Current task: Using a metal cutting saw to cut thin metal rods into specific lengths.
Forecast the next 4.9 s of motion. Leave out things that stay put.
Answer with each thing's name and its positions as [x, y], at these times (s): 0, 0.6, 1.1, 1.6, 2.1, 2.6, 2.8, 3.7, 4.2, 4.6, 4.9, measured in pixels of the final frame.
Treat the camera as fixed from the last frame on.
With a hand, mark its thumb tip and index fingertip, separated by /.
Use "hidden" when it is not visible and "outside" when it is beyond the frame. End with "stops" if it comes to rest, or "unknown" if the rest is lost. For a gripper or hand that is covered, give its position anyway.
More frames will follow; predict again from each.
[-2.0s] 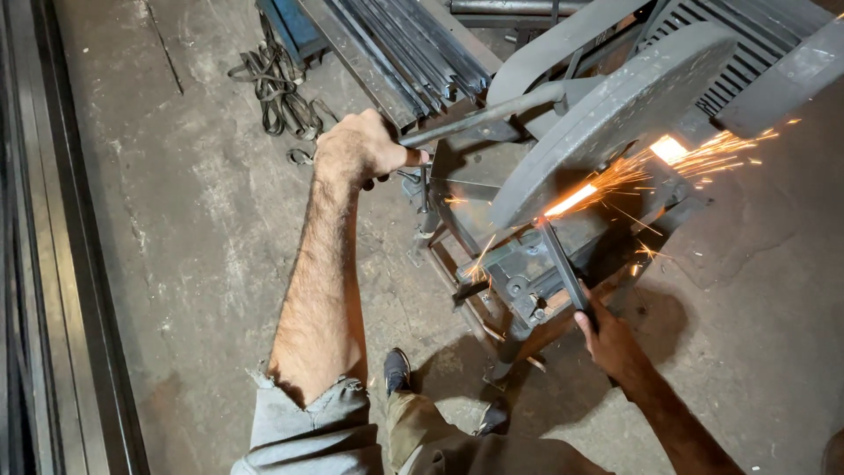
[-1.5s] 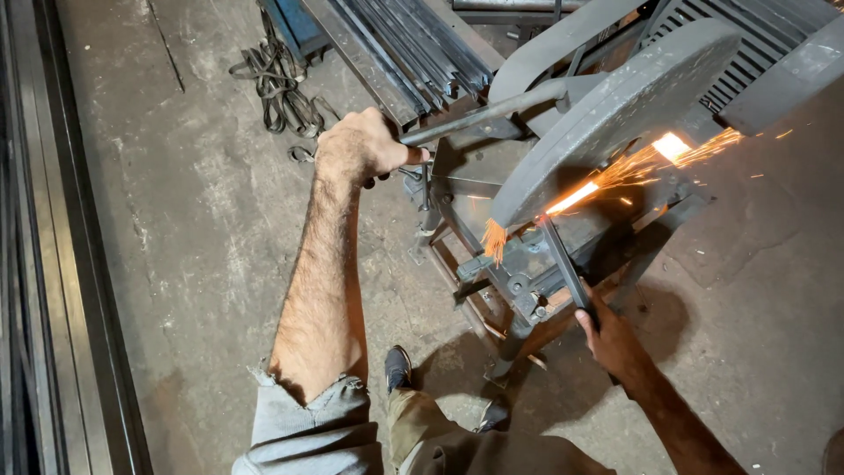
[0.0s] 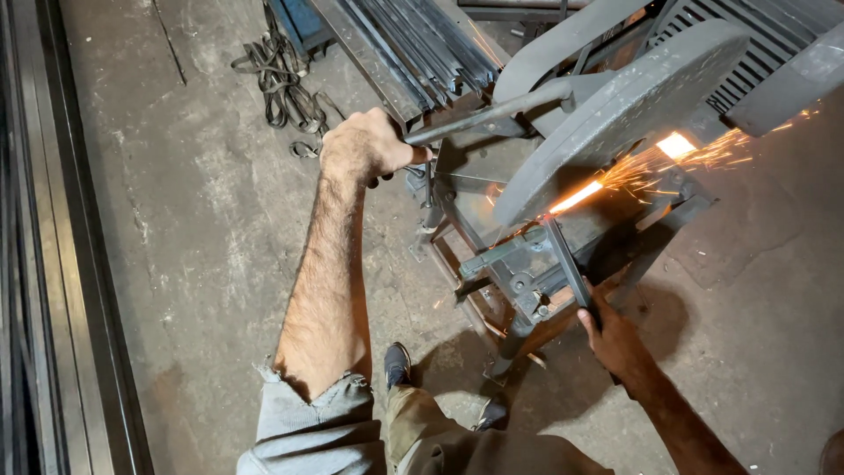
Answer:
left hand: [432, 158]/[386, 162] [428, 161]/[385, 161] [429, 159]/[386, 162] [427, 160]/[385, 169] [426, 161]/[386, 162] [424, 161]/[382, 167] [426, 162]/[381, 164] [422, 165]/[379, 162] [414, 159]/[375, 159] stops

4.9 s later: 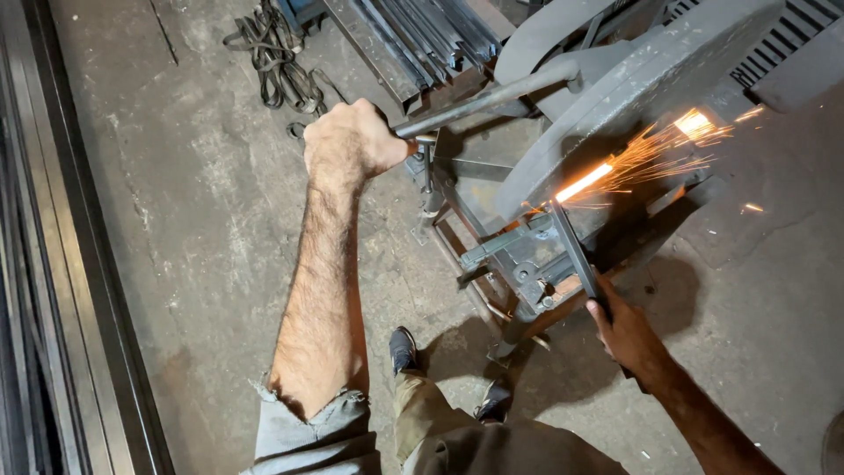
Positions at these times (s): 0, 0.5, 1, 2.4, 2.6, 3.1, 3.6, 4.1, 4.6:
chop saw head with blade, guard and lever: [642, 95] [639, 97] [640, 99] [641, 102] [644, 105] [640, 104] [646, 105] [645, 107] [646, 113]
left hand: [413, 143]/[367, 143] [408, 140]/[371, 142] [413, 146]/[379, 144] [396, 151]/[371, 148] [395, 151]/[370, 147] [392, 151]/[369, 142] [394, 153]/[372, 146] stops
right hand: [587, 304]/[594, 267] [586, 306]/[594, 269] [587, 306]/[594, 270] [596, 310]/[600, 275] [598, 312]/[603, 277] [598, 308]/[604, 270] [603, 308]/[607, 269] [605, 311]/[607, 272] [609, 312]/[611, 274]

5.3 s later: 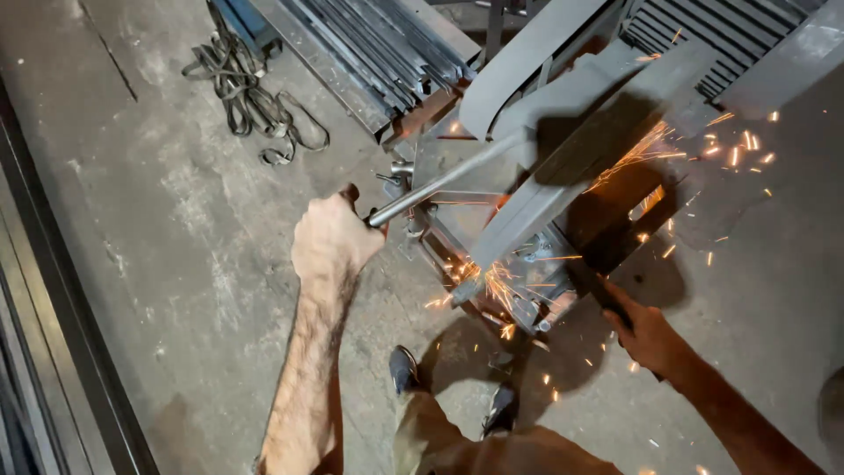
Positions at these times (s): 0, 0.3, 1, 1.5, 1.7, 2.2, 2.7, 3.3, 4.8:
chop saw head with blade, guard and lever: [600, 139] [621, 97] [662, 46] [652, 48] stops
short dark angle-iron bar: [597, 292] [595, 307] [529, 286] [516, 292] [505, 292] stops
steel vise T-handle: hidden hidden hidden hidden [369, 181] [356, 195] [371, 199] [347, 167] [339, 128]
left hand: [378, 224]/[357, 202] [372, 128]/[349, 79] outside [331, 198]/[337, 193] [300, 248]/[306, 244] [349, 182]/[357, 177] [376, 183]/[381, 190] [373, 177]/[367, 193] [357, 162]/[370, 161]
right hand: [608, 316]/[610, 282] [599, 328]/[599, 297] [499, 302]/[527, 293] [467, 275]/[492, 286] [369, 269]/[388, 276] [373, 235]/[395, 243] [380, 235]/[385, 242] [348, 175]/[346, 202] [330, 123]/[337, 150]

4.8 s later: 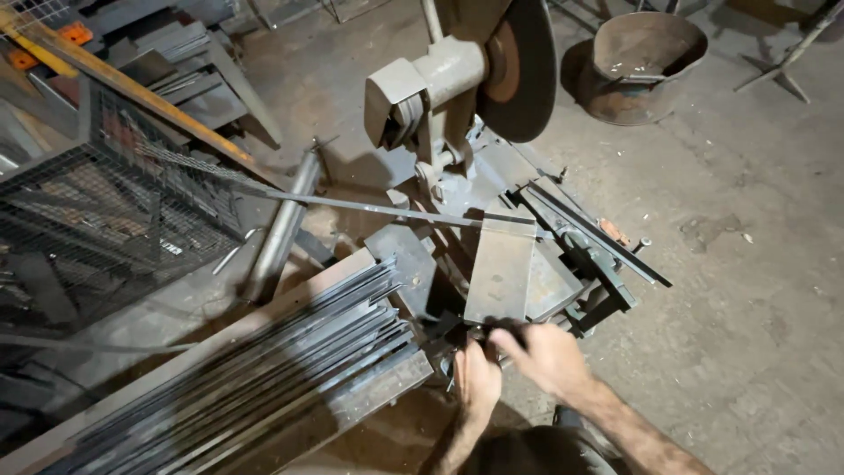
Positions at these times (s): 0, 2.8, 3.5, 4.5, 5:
thin metal rod: hidden hidden [216, 392] [387, 186] [367, 192]
steel vise T-handle: [480, 338] [464, 325] stops
left hand: [493, 341]/[482, 331] [304, 400]/[293, 396] [264, 383]/[268, 369] [433, 203]/[443, 193] [442, 210]/[441, 203]
right hand: [495, 335]/[509, 343] outside outside unknown

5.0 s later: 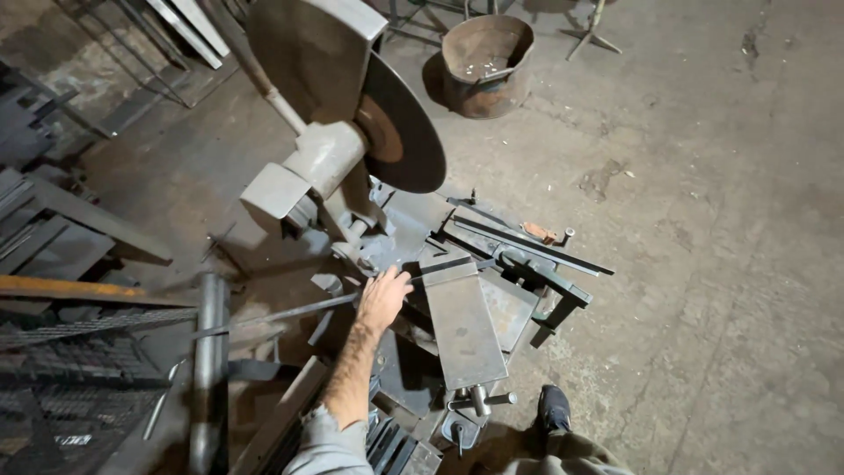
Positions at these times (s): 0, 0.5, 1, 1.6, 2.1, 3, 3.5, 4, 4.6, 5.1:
thin metal rod: [323, 305] [352, 297] [359, 300] [371, 295] [373, 295] [386, 285] [403, 272] [407, 273] [401, 272] [409, 269]
steel vise T-handle: [480, 401] [480, 401] [505, 396] [507, 404] [496, 418] [492, 409] [490, 407] [497, 405] [483, 426] [508, 396]
left hand: [410, 287]/[405, 280] [421, 278]/[422, 271] [421, 286]/[418, 273] [421, 284]/[420, 272] [413, 289]/[413, 274] [426, 275]/[417, 262] [499, 254]/[500, 255] [499, 250]/[500, 251] [499, 251]/[497, 259] [498, 253]/[499, 252]

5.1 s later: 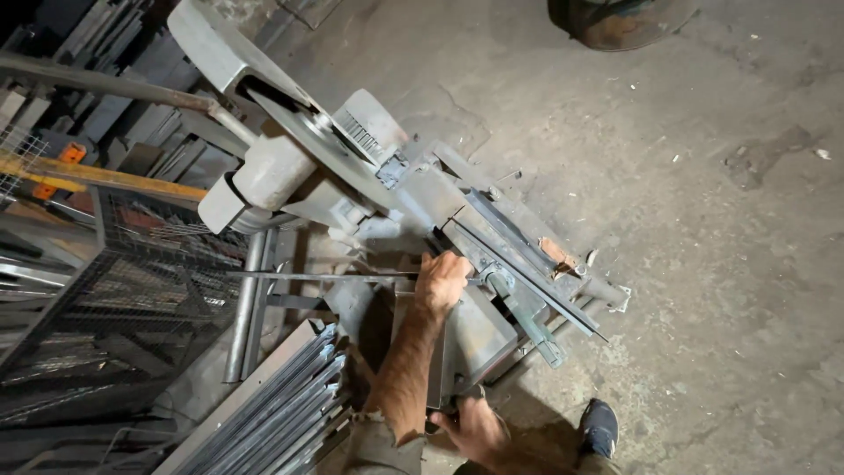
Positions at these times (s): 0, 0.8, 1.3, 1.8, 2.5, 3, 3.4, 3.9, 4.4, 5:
steel vise T-handle: [434, 420] [432, 420] hidden hidden [424, 424] [443, 420] [448, 419] [415, 426] [406, 436] [409, 427]
left hand: [465, 273]/[466, 271] [465, 275]/[464, 272] [462, 271]/[463, 272] [467, 270]/[465, 277] [464, 271]/[463, 274] [464, 273]/[465, 273] [464, 280]/[466, 278] [349, 400]/[361, 384] [326, 404]/[349, 423] [344, 392]/[370, 398]
right hand: [435, 418]/[459, 404] [437, 427]/[442, 429] [422, 443]/[425, 430] outside [455, 432]/[463, 428] [467, 434]/[474, 432] [468, 426]/[472, 428] [470, 424]/[486, 421] [453, 440]/[476, 438] [460, 440]/[474, 425]

